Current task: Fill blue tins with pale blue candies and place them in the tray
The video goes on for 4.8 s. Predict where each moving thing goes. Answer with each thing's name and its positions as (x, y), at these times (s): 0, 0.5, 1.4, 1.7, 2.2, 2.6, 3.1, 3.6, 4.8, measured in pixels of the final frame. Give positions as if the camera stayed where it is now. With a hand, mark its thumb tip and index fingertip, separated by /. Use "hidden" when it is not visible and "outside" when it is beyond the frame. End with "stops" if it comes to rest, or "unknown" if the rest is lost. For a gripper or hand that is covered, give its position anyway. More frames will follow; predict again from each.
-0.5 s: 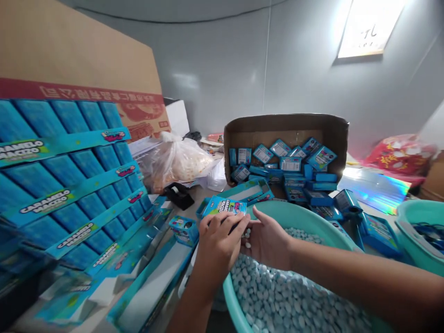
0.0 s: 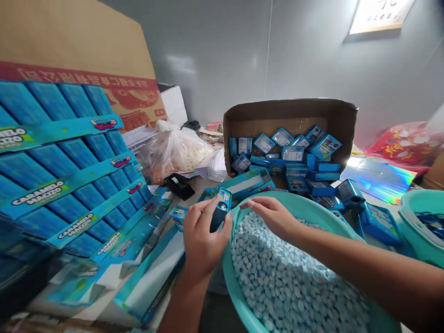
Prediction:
blue candy tin: (220, 209) (204, 220) (202, 225) (202, 225) (205, 222) (224, 213) (211, 212) (225, 205) (202, 221)
left hand: (224, 213)/(222, 198) (209, 220)/(201, 222) (179, 204)/(174, 201) (180, 205)/(177, 202) (211, 232)/(200, 200) (220, 226)/(226, 206) (213, 224)/(227, 207) (232, 230)/(243, 217) (208, 218)/(201, 205)
right hand: (244, 201)/(242, 211) (241, 236)/(237, 237) (252, 245)/(253, 246) (249, 236)/(254, 243) (249, 230)/(245, 233) (251, 228)/(247, 230) (256, 231)/(248, 232) (250, 233)/(243, 233) (251, 248)/(242, 239)

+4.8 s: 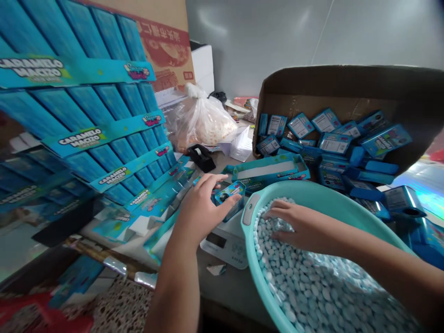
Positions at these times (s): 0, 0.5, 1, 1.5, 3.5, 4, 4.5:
blue candy tin: (229, 195) (230, 200) (230, 200) (231, 196) hidden hidden (204, 190)
blue candy tin: (366, 192) (366, 192) (366, 192) (366, 192) (366, 192) (378, 176) (385, 174)
left hand: (235, 194)/(228, 179) (199, 173)/(207, 171) (220, 180)/(221, 177) (231, 204)/(230, 179) unknown
right hand: (274, 233)/(264, 222) (281, 225)/(284, 232) (282, 239)/(280, 237) (282, 241)/(281, 238) (282, 239)/(277, 227) (362, 177)/(375, 176) (384, 189)/(398, 164)

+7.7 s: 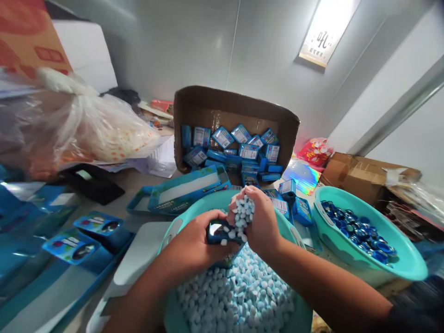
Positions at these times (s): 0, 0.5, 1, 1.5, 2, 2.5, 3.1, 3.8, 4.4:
blue candy tin: (223, 239) (224, 236) (225, 236) (225, 234) (225, 235) (223, 236) (216, 217) (210, 210) (202, 213)
handful of pale blue candies: (242, 214) (240, 216) (240, 216) (240, 210) (233, 221) (233, 223) hidden hidden hidden
left hand: (238, 245)/(232, 227) (237, 240)/(233, 223) (239, 238)/(232, 224) (239, 238)/(230, 226) (237, 239)/(232, 222) (233, 230)/(229, 218) (229, 220)/(219, 204) (221, 208)/(209, 194) (213, 202)/(201, 190)
right hand: (244, 189)/(241, 199) (243, 196)/(245, 209) (239, 197)/(242, 214) (238, 186)/(241, 204) (232, 188)/(230, 215) (244, 186)/(226, 216) (224, 205)/(224, 203) (231, 188)/(228, 198) (215, 266)/(213, 248)

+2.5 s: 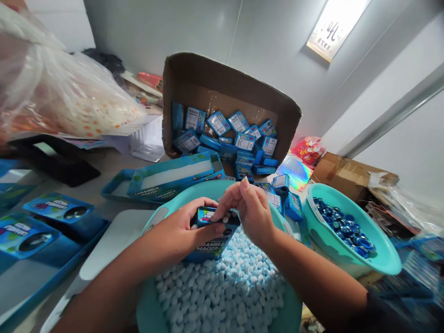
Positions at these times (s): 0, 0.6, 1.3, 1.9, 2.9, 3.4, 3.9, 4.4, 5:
blue candy tin: (214, 230) (208, 209) (201, 202) (191, 205) (203, 205) (218, 221) (215, 222) (218, 223) (219, 221)
handful of pale blue candies: hidden hidden hidden hidden (229, 215) (247, 195) (237, 197) (232, 204) (235, 196)
left hand: (226, 225)/(221, 211) (222, 214)/(212, 195) (214, 200)/(200, 184) (206, 192)/(192, 178) (213, 204)/(206, 189) (229, 231)/(225, 214) (225, 230)/(215, 228) (225, 231)/(215, 228) (226, 227)/(225, 219)
right hand: (245, 176)/(220, 209) (218, 197)/(218, 194) (226, 178)/(221, 190) (202, 263)/(202, 242) (214, 247)/(212, 229) (230, 211)/(233, 202) (222, 205)/(227, 200) (224, 193)/(230, 197) (231, 190)/(236, 198)

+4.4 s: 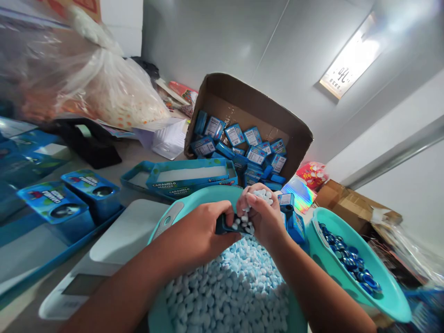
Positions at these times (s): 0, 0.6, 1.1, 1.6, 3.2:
left hand: (238, 233)/(229, 229) (240, 230)/(239, 222) (239, 230)/(238, 214) (241, 230)/(238, 216) (237, 224)/(227, 213)
right hand: (247, 195)/(250, 201) (253, 193)/(255, 202) (256, 192)/(256, 201) (258, 193)/(257, 203) (254, 186)/(253, 211)

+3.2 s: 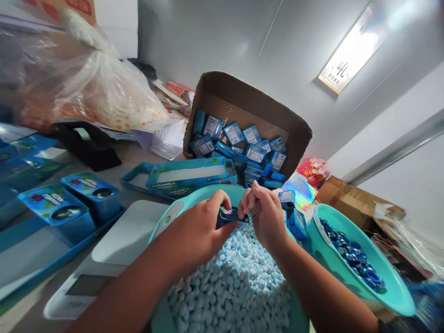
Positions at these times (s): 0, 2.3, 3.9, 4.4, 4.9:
blue candy tin: (230, 216) (215, 218) (134, 212) stops
left hand: (237, 222)/(227, 212) (232, 228)/(214, 191) unknown
right hand: (253, 183)/(253, 208) (234, 205)/(230, 203) (211, 238)/(213, 246) (208, 220)/(206, 220) (205, 233)/(191, 225)

